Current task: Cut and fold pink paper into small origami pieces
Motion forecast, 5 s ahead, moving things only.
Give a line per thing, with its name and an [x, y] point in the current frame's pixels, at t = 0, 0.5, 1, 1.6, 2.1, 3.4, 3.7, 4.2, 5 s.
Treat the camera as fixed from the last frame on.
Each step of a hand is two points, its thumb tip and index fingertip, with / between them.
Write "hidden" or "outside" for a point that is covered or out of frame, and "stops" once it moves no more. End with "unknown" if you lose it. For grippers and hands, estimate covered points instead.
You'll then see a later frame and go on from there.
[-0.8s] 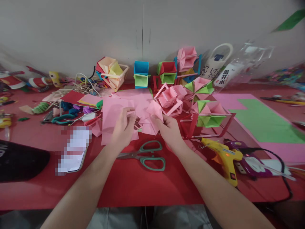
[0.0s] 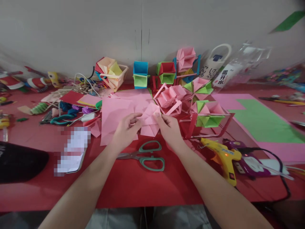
left hand: [146, 120]/[144, 116] [148, 122]/[145, 123] [145, 121]/[142, 124] [143, 125]/[140, 129] [139, 124]/[143, 125] [144, 121]/[145, 116] [143, 121]/[143, 114] [140, 115]/[138, 113] [149, 125]/[147, 128]
right hand: [155, 114]/[163, 127] [153, 115]/[163, 128] [149, 120]/[156, 128] [153, 116]/[153, 126] [149, 121]/[153, 124] [147, 121]/[152, 122] [147, 122]/[153, 125] [156, 114]/[157, 121] [148, 123]/[148, 116]

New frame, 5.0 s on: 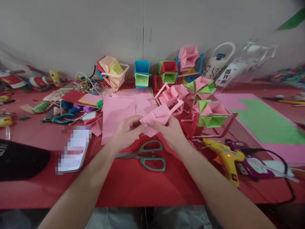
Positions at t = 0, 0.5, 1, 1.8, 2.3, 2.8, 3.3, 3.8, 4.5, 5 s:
folded pink origami paper: [154, 120] [155, 120] [154, 120] [151, 121] [151, 125] [149, 124] [149, 121] [147, 122] [147, 125] [148, 125]
left hand: [150, 124]/[148, 128] [150, 124]/[148, 128] [148, 123]/[147, 115] [142, 120]/[147, 116] [141, 121]/[145, 121] [137, 123]/[145, 121] [143, 121]/[147, 119] [144, 125]/[147, 119] [149, 130]/[152, 124] [148, 124]/[149, 125]
right hand: [150, 122]/[149, 116] [149, 123]/[150, 116] [149, 123]/[148, 117] [153, 119]/[151, 117] [152, 126]/[149, 119] [147, 133]/[148, 133] [147, 132]/[140, 128] [146, 126]/[145, 124] [149, 123]/[152, 126] [149, 123]/[152, 127]

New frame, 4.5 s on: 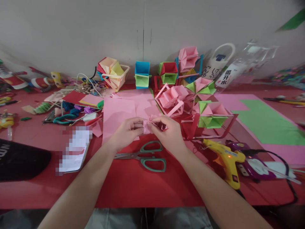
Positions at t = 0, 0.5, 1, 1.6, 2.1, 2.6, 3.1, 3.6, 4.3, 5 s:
folded pink origami paper: [148, 125] [148, 126] [147, 126] [149, 119] [149, 115] [153, 113] [152, 121] [153, 125] stops
left hand: [149, 131]/[152, 125] [148, 125]/[150, 126] [148, 124]/[151, 126] [143, 121]/[145, 123] [138, 116]/[139, 116] [150, 122]/[149, 124] [151, 125]/[152, 119] [144, 121]/[144, 121] [146, 122]/[148, 120] [145, 123]/[148, 124]
right hand: [150, 124]/[152, 127] [149, 124]/[153, 127] [150, 124]/[152, 127] [150, 126]/[145, 122] [148, 124]/[157, 104] [158, 121]/[163, 100] [158, 120]/[153, 115] [157, 120]/[160, 121] [150, 124]/[149, 120] [150, 124]/[150, 120]

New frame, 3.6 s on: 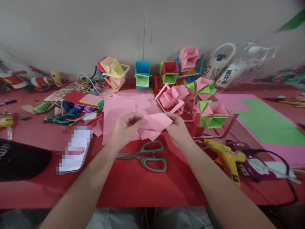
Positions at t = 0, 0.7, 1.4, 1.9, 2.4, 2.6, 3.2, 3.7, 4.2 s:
folded pink origami paper: [153, 125] [154, 127] [154, 126] [152, 126] [150, 126] [148, 125] [147, 124] stops
left hand: [145, 120]/[145, 121] [147, 122]/[148, 120] [146, 123]/[148, 124] [145, 121]/[146, 119] [143, 119]/[144, 120] [142, 118]/[142, 120] [140, 116]/[140, 119] [139, 116]/[141, 116] [142, 115]/[142, 114]
right hand: [158, 120]/[161, 121] [151, 123]/[149, 120] [150, 124]/[151, 120] [151, 123]/[150, 119] [152, 128]/[148, 128] [149, 131]/[148, 125] [153, 123]/[148, 121] [154, 124]/[148, 123] [161, 122]/[149, 118]

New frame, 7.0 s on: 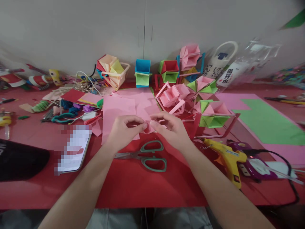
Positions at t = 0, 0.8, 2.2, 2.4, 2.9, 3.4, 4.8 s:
folded pink origami paper: [151, 126] [151, 125] [149, 124] [149, 124] [149, 122] [151, 116] [148, 115]
left hand: [147, 125]/[147, 126] [145, 125]/[148, 125] [146, 123]/[148, 126] [146, 122]/[147, 125] [145, 118]/[145, 122] [141, 114]/[142, 119] [138, 111]/[138, 117]
right hand: [151, 123]/[151, 119] [150, 126]/[147, 116] [153, 126]/[145, 124] [152, 126]/[145, 123] [149, 129]/[143, 124] [155, 117]/[155, 109] [149, 122]/[154, 131]

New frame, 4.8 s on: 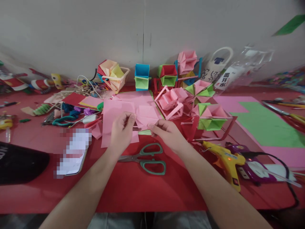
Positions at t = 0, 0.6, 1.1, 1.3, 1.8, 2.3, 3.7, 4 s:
folded pink origami paper: [147, 118] [146, 119] [144, 124] [143, 124] [140, 123] [146, 118] [146, 125] [144, 124]
left hand: [137, 115]/[137, 120] [136, 115]/[137, 120] [133, 115]/[136, 120] [132, 114]/[134, 119] [128, 112]/[129, 117] [134, 114]/[134, 119] [148, 127]/[146, 122] [147, 127]/[144, 121]
right hand: [148, 125]/[153, 134] [146, 128]/[151, 135] [140, 136]/[143, 140] [139, 137]/[145, 142] [138, 132]/[145, 142] [153, 119]/[153, 127] [150, 125]/[157, 132] [147, 126]/[155, 135]

